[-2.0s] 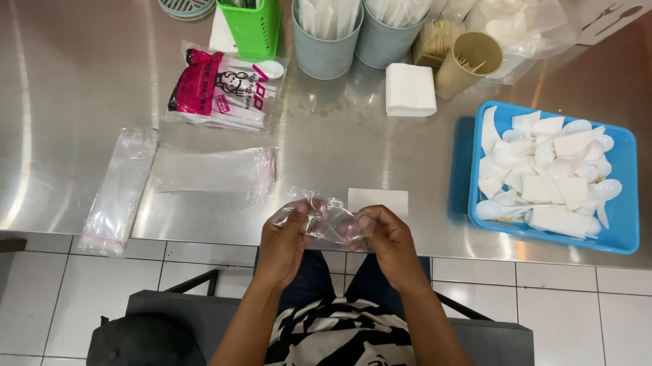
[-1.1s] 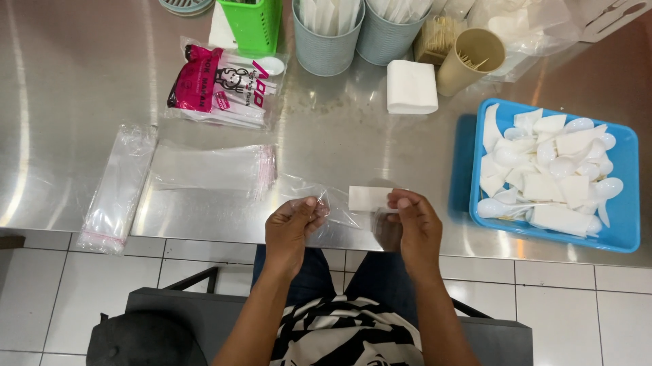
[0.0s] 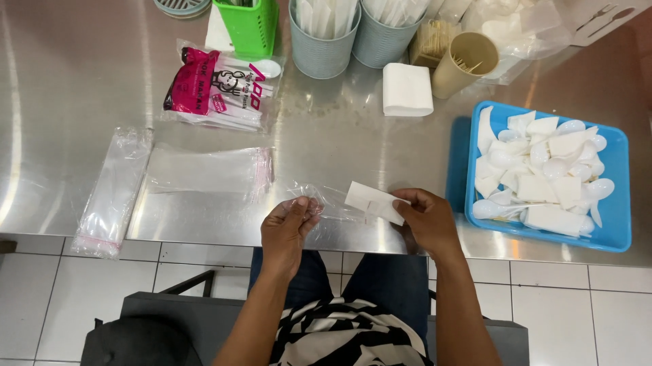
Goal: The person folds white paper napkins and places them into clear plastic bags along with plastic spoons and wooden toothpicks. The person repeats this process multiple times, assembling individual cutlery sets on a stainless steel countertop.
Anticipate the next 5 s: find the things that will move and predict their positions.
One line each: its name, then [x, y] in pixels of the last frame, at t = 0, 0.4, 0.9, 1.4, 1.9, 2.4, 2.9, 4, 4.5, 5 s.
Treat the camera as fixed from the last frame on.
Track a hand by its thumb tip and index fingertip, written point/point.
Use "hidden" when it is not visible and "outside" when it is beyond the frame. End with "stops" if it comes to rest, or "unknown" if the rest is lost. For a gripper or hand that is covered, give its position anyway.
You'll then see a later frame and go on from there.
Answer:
clear plastic bag: [326, 206] [322, 203] [317, 203] [316, 201] [317, 203] [316, 204] [316, 203] stops
folded white paper napkin: [376, 202] [412, 212] [391, 221] [394, 224] [396, 211] [393, 213] [388, 212] [377, 208] [358, 207] [346, 203]
right hand: [395, 201]/[395, 193] [437, 218]/[437, 207] [417, 224]/[415, 214] [425, 223]/[418, 212] [424, 204]/[419, 193] [421, 208]/[416, 199] [422, 214]/[416, 203] [408, 206]/[403, 196] [385, 205]/[383, 197] [370, 207]/[384, 174]

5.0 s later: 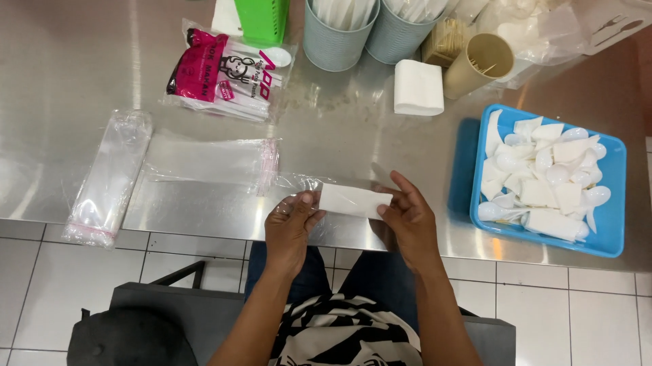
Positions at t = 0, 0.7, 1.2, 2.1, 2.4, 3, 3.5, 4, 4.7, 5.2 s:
folded white paper napkin: [356, 201] [339, 200] [329, 202] [318, 204] stops
white plastic spoon: hidden hidden hidden hidden hidden hidden hidden [579, 179] [568, 197] [456, 216]
left hand: [308, 195]/[312, 194] [311, 196]/[315, 196] [312, 198]/[316, 195] [313, 200]/[318, 199] [318, 198]/[318, 194] [313, 205]/[313, 203] [315, 204]/[302, 219] [317, 203]/[301, 216] [315, 202]/[297, 222] [310, 204]/[311, 201]
right hand: [378, 206]/[393, 173] [359, 208]/[362, 189] [355, 209]/[358, 208] [350, 210]/[350, 209] [349, 213]/[349, 210] [413, 221]/[411, 207] [586, 185]/[590, 177] [563, 164]/[569, 176] [540, 209]/[543, 195] [452, 219]/[435, 217]

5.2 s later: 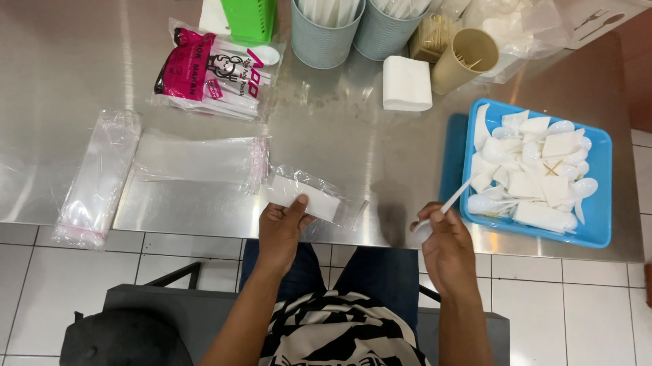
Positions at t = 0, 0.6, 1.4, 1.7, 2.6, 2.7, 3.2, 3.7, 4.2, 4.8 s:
clear plastic bag: [313, 199] [308, 197] [307, 201] [345, 219] [347, 242] [346, 242] [342, 242] [336, 244] [336, 243] [341, 235]
folded white paper napkin: [305, 198] [300, 197] [295, 201] [339, 223] [346, 250] [345, 249] [341, 247] [334, 244] [336, 244] [339, 240]
white plastic spoon: [444, 208] [384, 216] [355, 209] [397, 200] [358, 197] [357, 196] [353, 216] [335, 247] [338, 248] [341, 247]
left hand: [301, 200]/[302, 197] [300, 197]/[302, 198] [306, 208]/[303, 200] [242, 194]/[294, 177] [342, 220]/[351, 229] [342, 219]/[351, 228] [335, 203]/[352, 221] [335, 191]/[353, 215] [327, 194]/[350, 209] [339, 218]/[345, 211]
right hand: [440, 211]/[424, 210] [372, 217]/[374, 207] [355, 209]/[348, 200] [401, 191]/[392, 191] [365, 178]/[376, 152] [359, 177]/[374, 145] [355, 185]/[358, 170] [345, 209]/[345, 207] [356, 203]/[354, 193] [436, 188]/[436, 177]

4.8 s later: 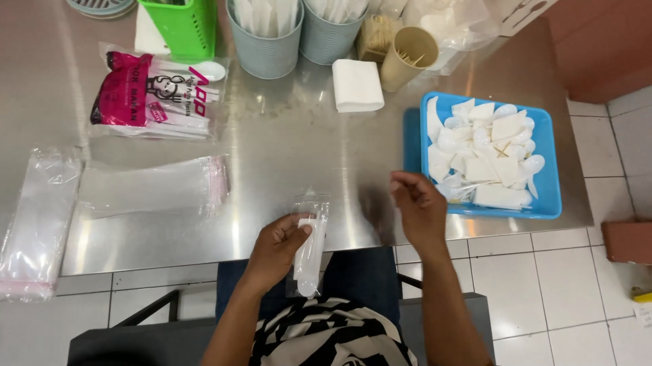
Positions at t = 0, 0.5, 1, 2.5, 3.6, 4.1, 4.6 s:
clear plastic bag: [310, 244] [310, 246] [309, 244] [308, 243] [305, 247] [304, 251] [305, 257]
wooden toothpick: hidden hidden [542, 145] [316, 199] [315, 215] [314, 227] [311, 246]
left hand: [305, 228]/[311, 219] [308, 225]/[318, 216] [308, 224]/[318, 216] [310, 220]/[317, 213] [307, 218]/[315, 217] [303, 214]/[314, 219] [300, 211]/[317, 224]
right hand: [395, 185]/[393, 174] [501, 145]/[521, 132] [553, 146]/[558, 124] [317, 180]/[320, 172] [322, 203]/[316, 193] [319, 204]/[316, 201] [315, 222]/[313, 213]

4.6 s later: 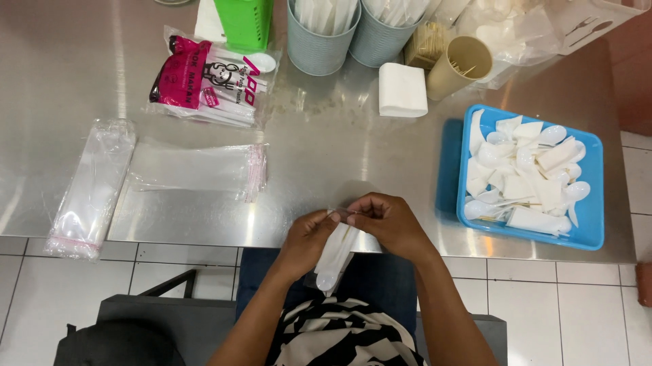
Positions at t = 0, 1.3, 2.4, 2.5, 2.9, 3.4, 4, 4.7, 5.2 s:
clear plastic bag: [335, 252] outside outside outside hidden hidden hidden hidden hidden
folded white paper napkin: [335, 250] outside hidden hidden hidden hidden hidden hidden hidden
white plastic spoon: [335, 254] outside hidden hidden hidden hidden hidden hidden hidden
white paper napkin: [556, 157] [556, 157] [556, 157] [556, 157] [556, 157] [556, 157] [556, 157] [561, 157] [521, 150]
left hand: [336, 206]/[350, 221] [328, 212]/[341, 206] [330, 213]/[341, 206] [332, 212]/[342, 206] [327, 210]/[341, 203] [323, 211]/[339, 205] [324, 213]/[340, 205] [325, 213]/[342, 205] [331, 213]/[345, 205]
right hand: [349, 219]/[347, 210] outside [439, 104]/[444, 91] [409, 161]/[409, 149] [396, 196]/[390, 190] [452, 215]/[449, 204] [596, 157]/[601, 154] [568, 159]/[561, 165] [504, 177]/[505, 176]

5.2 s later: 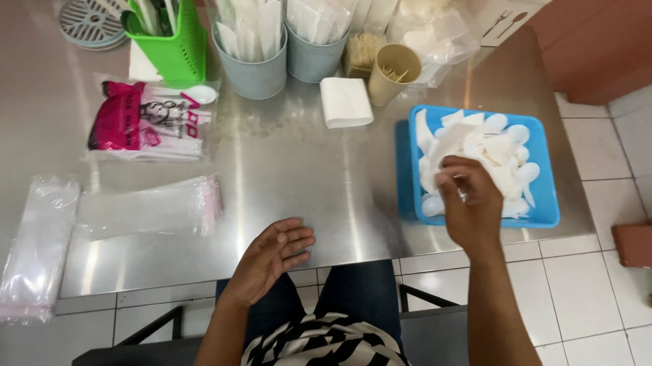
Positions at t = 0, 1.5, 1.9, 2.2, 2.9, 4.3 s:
white paper napkin: [451, 147] [297, 220] [293, 217] [298, 217] [301, 227] [324, 224]
left hand: [285, 235]/[301, 223] [297, 232]/[301, 235] [302, 241]/[306, 233] [296, 231]/[299, 232] [300, 233]/[305, 233] [291, 240]/[283, 256]
right hand: [440, 175]/[442, 174] [338, 224]/[347, 211] [298, 229]/[297, 227] [302, 232]/[300, 230] [310, 231]/[306, 230] [315, 256]/[334, 215]

